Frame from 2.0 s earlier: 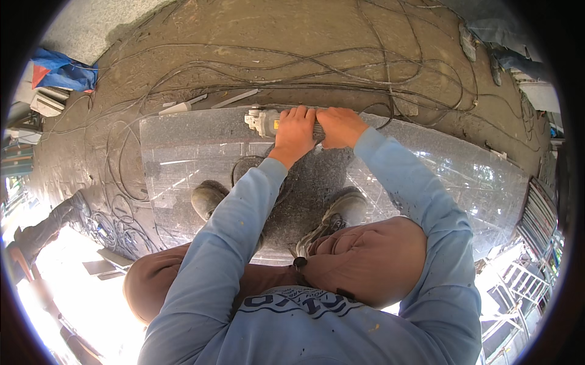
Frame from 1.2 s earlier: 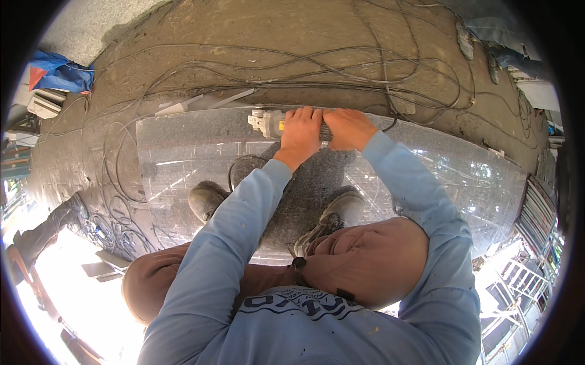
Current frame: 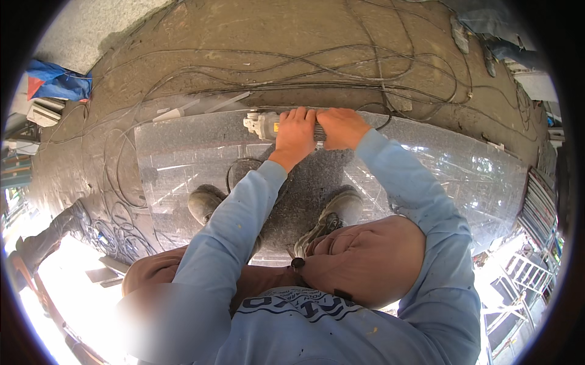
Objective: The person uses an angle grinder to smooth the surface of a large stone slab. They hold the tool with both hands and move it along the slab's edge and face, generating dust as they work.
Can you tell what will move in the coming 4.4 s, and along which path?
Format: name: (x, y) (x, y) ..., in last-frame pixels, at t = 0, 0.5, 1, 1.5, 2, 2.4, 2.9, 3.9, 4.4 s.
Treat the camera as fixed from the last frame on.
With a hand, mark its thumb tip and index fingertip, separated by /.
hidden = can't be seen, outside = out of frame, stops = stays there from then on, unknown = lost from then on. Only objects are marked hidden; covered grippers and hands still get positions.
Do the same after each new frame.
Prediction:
angle grinder: (271, 127) (267, 126) (277, 127) (269, 126) (280, 126) (281, 125) (279, 123) (283, 124) (277, 123)
left hand: (313, 138)/(313, 114) (309, 136)/(309, 112) (319, 136)/(320, 114) (310, 137)/(311, 115) (320, 134)/(322, 116) (320, 134)/(323, 114) (316, 133)/(317, 112) (323, 135)/(325, 112) (317, 133)/(319, 114)

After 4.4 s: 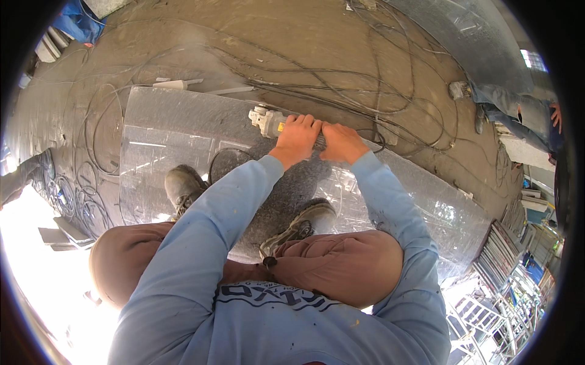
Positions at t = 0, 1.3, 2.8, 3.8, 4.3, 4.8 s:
angle grinder: (276, 124) (283, 128) (282, 128) (287, 129) (276, 126) (288, 130)
left hand: (310, 144)/(318, 126) (316, 144)/(325, 129) (314, 144)/(323, 127) (319, 146)/(329, 129) (311, 145)/(317, 126) (322, 147)/(331, 130)
right hand: (325, 156)/(327, 134) (332, 160)/(334, 138) (333, 157)/(332, 138) (338, 160)/(338, 143) (325, 156)/(327, 139) (339, 159)/(339, 143)

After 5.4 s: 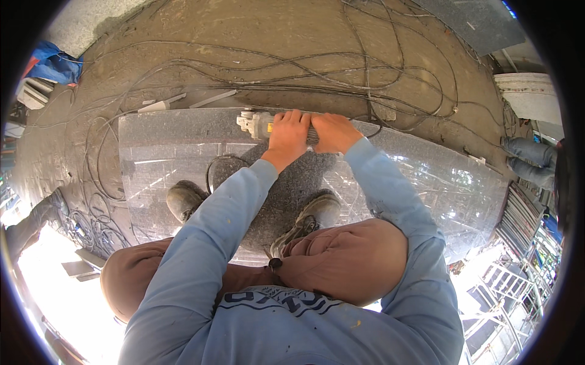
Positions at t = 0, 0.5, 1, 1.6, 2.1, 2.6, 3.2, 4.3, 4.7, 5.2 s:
angle grinder: (265, 126) (273, 127) (264, 125) (274, 127) (264, 126) (278, 128) (268, 127) (264, 125) (268, 125) (231, 120)
right hand: (320, 146)/(317, 128) (330, 149)/(328, 132) (318, 147)/(315, 128) (330, 150)/(328, 133) (320, 147)/(318, 130) (334, 152)/(331, 132) (324, 148)/(321, 131) (320, 149)/(318, 129) (325, 148)/(322, 128) (281, 140)/(280, 121)

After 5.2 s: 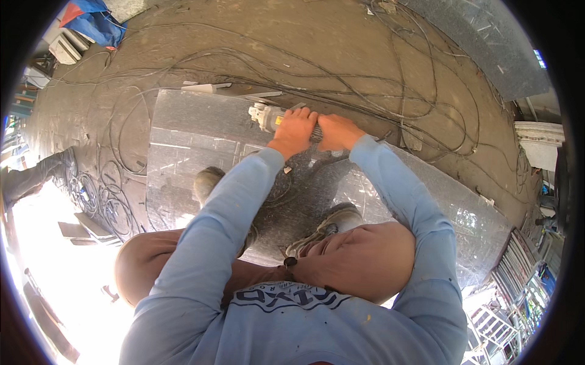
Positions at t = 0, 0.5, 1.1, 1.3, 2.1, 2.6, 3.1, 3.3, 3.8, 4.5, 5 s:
angle grinder: (276, 119) (239, 54) (279, 88) (266, 97) (308, 135) (316, 141) (319, 128) (309, 135) (353, 98) (352, 122) (324, 131)
black grinder power cord: (245, 158) (245, 158) (245, 158) (245, 158) (245, 158) (245, 158) (245, 158) (245, 158) (280, 192) (303, 249) (303, 249)
left hand: (305, 139)/(311, 117) (273, 77)/(288, 58) (304, 121)/(323, 101) (287, 131)/(307, 113) (325, 168)/(344, 146) (340, 164)/(351, 150) (344, 144)/(353, 132) (336, 147)/(346, 133) (300, 190)/(296, 179) (294, 210)/(297, 190) (345, 148)/(360, 127)
right hand: (321, 148)/(323, 130) (283, 88)/(296, 72) (312, 134)/(330, 115) (298, 150)/(317, 129) (346, 190)/(345, 162) (357, 188)/(356, 159) (358, 162)/(362, 141) (353, 163)/(355, 143) (367, 135)/(368, 131) (371, 156)/(374, 146) (362, 164)/(363, 148)

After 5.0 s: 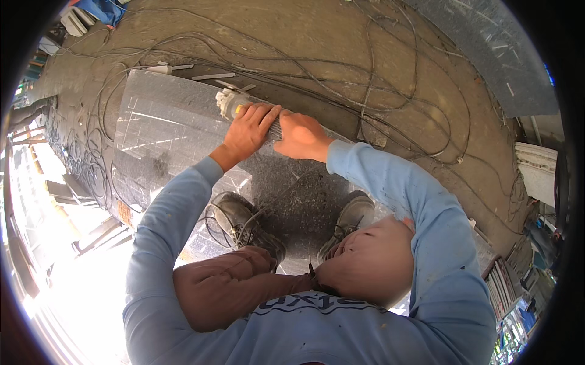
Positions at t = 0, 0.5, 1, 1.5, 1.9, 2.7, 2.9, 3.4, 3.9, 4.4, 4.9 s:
left hand: (267, 128)/(279, 106) (262, 123)/(270, 108) (269, 128)/(277, 112) (271, 130)/(282, 114) (274, 132)/(285, 116) (271, 128)/(282, 113) (266, 124)/(274, 112) (277, 134)/(289, 116) (271, 131)/(280, 115) (273, 134)/(287, 115) (275, 135)/(288, 118)
right hand: (279, 146)/(286, 129) (271, 141)/(277, 118) (277, 145)/(283, 123) (282, 146)/(287, 126) (286, 150)/(291, 128) (283, 145)/(286, 126) (278, 142)/(281, 124) (293, 148)/(291, 133) (288, 143)/(285, 128) (291, 146)/(290, 132) (295, 147)/(292, 133)

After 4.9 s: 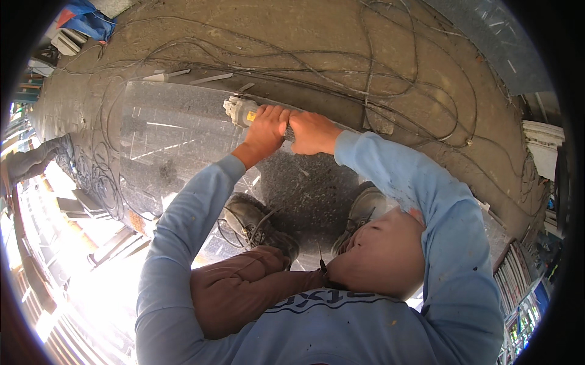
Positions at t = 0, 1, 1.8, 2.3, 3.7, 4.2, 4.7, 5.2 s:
left hand: (278, 131)/(290, 113) (285, 130)/(295, 114) (284, 130)/(295, 112) (284, 129)/(292, 112) (278, 129)/(285, 108) (292, 130)/(303, 115) (278, 131)/(286, 110) (292, 134)/(301, 116)
right hand: (300, 142)/(295, 128) (305, 146)/(302, 129) (302, 144)/(299, 128) (300, 142)/(298, 126) (294, 138)/(291, 125) (312, 148)/(308, 130) (296, 142)/(291, 126) (310, 149)/(306, 131)

